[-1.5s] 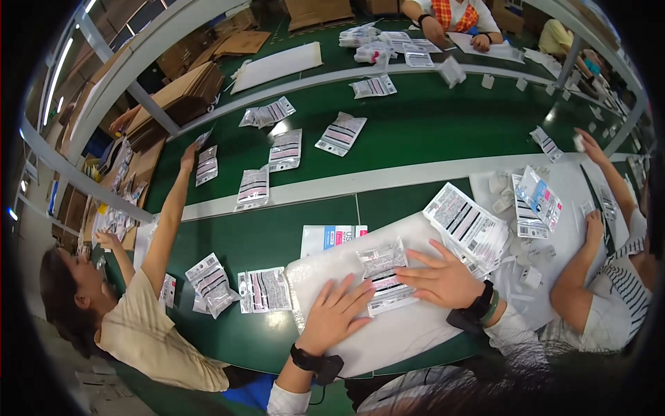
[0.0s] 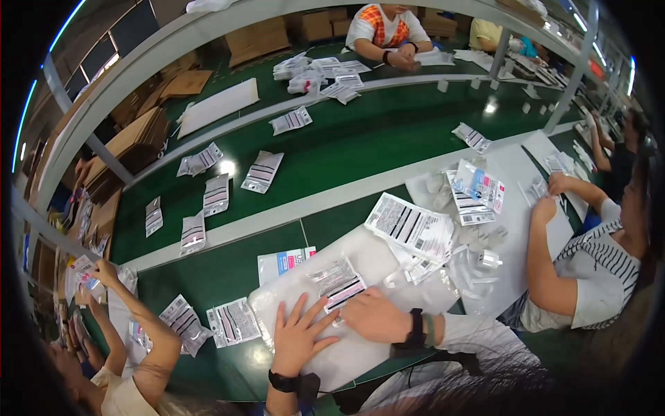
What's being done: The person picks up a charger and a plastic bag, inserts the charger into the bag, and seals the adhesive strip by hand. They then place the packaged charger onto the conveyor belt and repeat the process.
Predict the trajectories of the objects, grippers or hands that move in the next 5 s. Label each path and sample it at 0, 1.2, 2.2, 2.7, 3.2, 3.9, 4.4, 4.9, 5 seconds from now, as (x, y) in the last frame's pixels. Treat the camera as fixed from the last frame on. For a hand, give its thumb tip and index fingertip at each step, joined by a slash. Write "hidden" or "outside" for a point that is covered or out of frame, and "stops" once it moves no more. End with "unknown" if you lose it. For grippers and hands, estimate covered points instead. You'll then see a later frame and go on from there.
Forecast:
printed plastic bag: (339, 283) (345, 276) (357, 117) (382, 110) stops
printed plastic bag: hidden hidden hidden (373, 226) (351, 280) (346, 281) (340, 288) stops
printed plastic bag: hidden hidden hidden hidden (388, 276) (389, 296) stops
left hand: (338, 336)/(337, 312) (335, 316)/(330, 303) (323, 310)/(319, 301) (325, 313)/(320, 301) (381, 306)/(369, 292) (358, 314)/(357, 285) (358, 308)/(352, 297) (357, 351)/(364, 335) (354, 353)/(359, 335)
right hand: (354, 319)/(353, 312) (375, 295)/(361, 281) (402, 220)/(395, 186) (393, 252)/(391, 237) (381, 278)/(372, 266) (399, 259)/(386, 255) (361, 281)/(343, 280) (361, 314)/(322, 288) (367, 319)/(324, 286)

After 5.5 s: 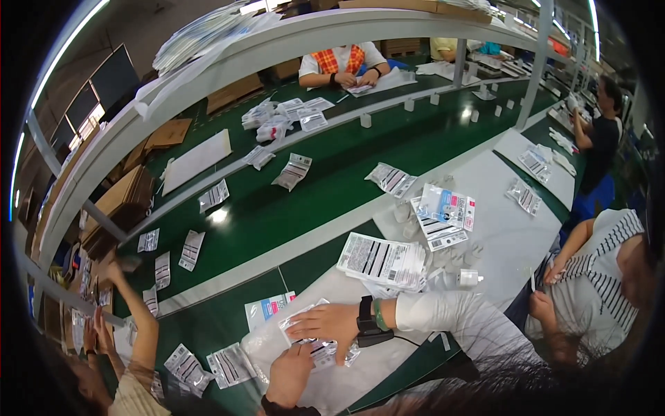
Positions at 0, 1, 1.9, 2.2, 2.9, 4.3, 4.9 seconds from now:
printed plastic bag: (310, 333) (305, 332) (293, 327) (293, 327) (305, 325) (316, 332) (290, 340)
left hand: (308, 361)/(308, 352) (304, 351)/(308, 335) (311, 343)/(310, 331) (303, 346)/(305, 334) (297, 326)/(296, 317) (317, 371)/(311, 350) (311, 379)/(308, 358)
right hand: (345, 362)/(291, 332) (396, 211)/(391, 206) (318, 343)/(316, 325) (318, 340)/(316, 323) (321, 336)/(314, 327) (343, 335)/(327, 327) (318, 371)/(318, 366)

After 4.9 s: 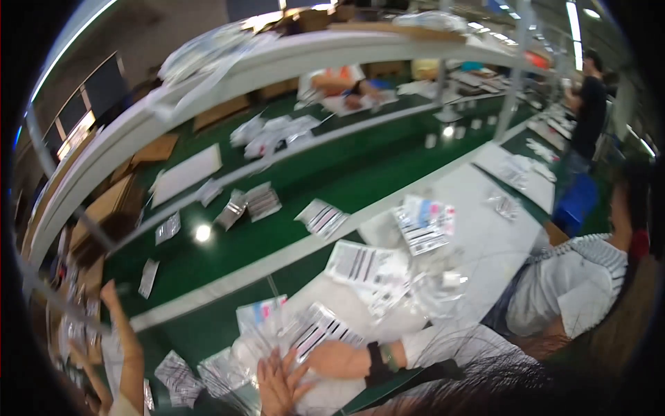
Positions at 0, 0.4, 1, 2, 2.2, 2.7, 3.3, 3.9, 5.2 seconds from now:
printed plastic bag: (288, 341) (306, 333) (309, 332) (305, 332) (308, 331) (306, 330) (305, 330) (305, 329) (247, 217)
printed plastic bag: (328, 332) (328, 332) (328, 332) (328, 332) (328, 332) (328, 332) (328, 332) (328, 332) (312, 324)
left hand: (309, 380)/(306, 359) (313, 372)/(313, 353) (317, 376)/(303, 349) (318, 362)/(310, 344) (316, 360)/(307, 344) (315, 357)/(301, 341) (313, 358)/(305, 346) (297, 360)/(295, 353) (321, 340)/(319, 333)
right hand: (316, 372)/(316, 367) (316, 362)/(313, 355) (355, 297)/(345, 291) (334, 332)/(322, 329) (353, 293)/(341, 292) (348, 326)/(339, 322) (341, 339)/(331, 334) (312, 319)/(299, 309) (327, 323)/(311, 320)

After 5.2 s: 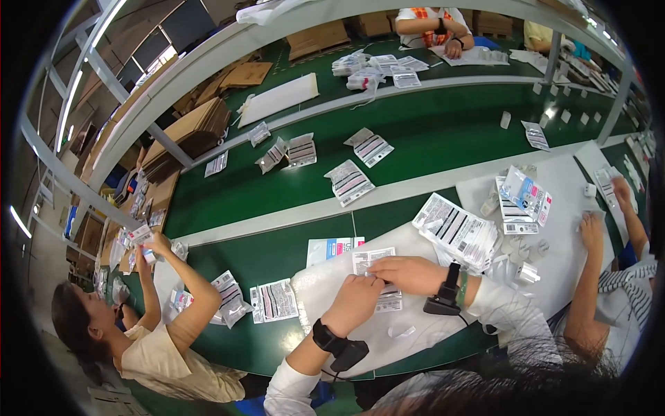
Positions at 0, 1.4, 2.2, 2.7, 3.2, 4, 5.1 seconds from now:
small white charger: hidden hidden (392, 302) (388, 281) hidden hidden hidden
left hand: (378, 296)/(379, 288) (372, 293)/(377, 281) (380, 292)/(384, 281) (380, 292)/(387, 277) (365, 280)/(368, 270) (367, 321)/(373, 296) (365, 280)/(363, 281)
right hand: (390, 280)/(375, 273) (486, 204)/(480, 198) (400, 312)/(390, 292) (400, 287)/(396, 274) (395, 292)/(386, 285) (412, 303)/(398, 283) (399, 315)/(386, 290)

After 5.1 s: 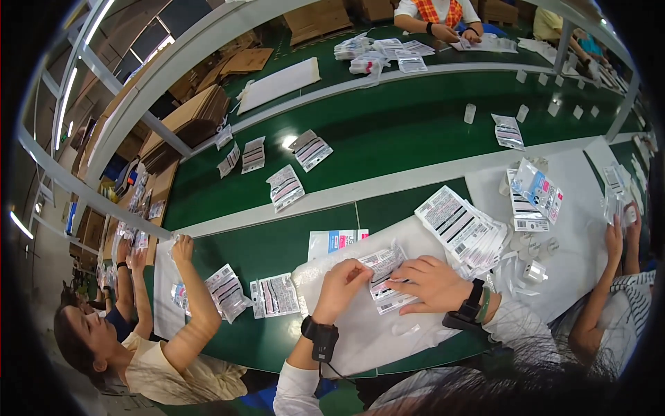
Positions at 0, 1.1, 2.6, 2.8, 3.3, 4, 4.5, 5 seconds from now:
left hand: (367, 274)/(365, 274) (367, 304)/(379, 292) (375, 328)/(384, 302) (376, 328)/(384, 303) (368, 322)/(379, 304) (376, 326)/(383, 302) (376, 323)/(375, 289) (376, 309)/(374, 286)
right hand: (402, 312)/(388, 286) (406, 302)/(398, 278) (416, 284)/(405, 274) (400, 303)/(396, 294) (380, 308)/(382, 299) (447, 272)/(439, 263) (422, 275)/(410, 274) (416, 289)/(404, 274)

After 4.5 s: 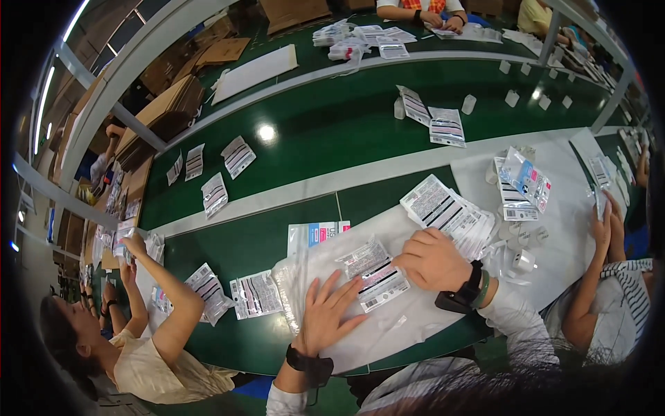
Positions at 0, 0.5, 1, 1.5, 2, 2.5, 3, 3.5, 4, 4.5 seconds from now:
printed plastic bag: (373, 274) (369, 270) (374, 271) (376, 280) (302, 112) (312, 142) stops
left hand: (365, 318)/(361, 282) (364, 303)/(361, 280) (362, 300)/(363, 284) (336, 291)/(336, 286) (341, 289)/(341, 284) (341, 288)/(342, 284) (348, 284)/(340, 263) (356, 253)/(345, 233) (366, 271)/(365, 262) (359, 309)/(367, 299)
right hand: (410, 267)/(398, 266) (405, 282)/(392, 266) (399, 279)/(389, 265) (375, 252)/(352, 234) (342, 208)/(344, 192) (328, 231)/(332, 219) (374, 278)/(365, 264) (403, 261)/(388, 253) (388, 254)/(371, 243) (378, 287)/(350, 251)

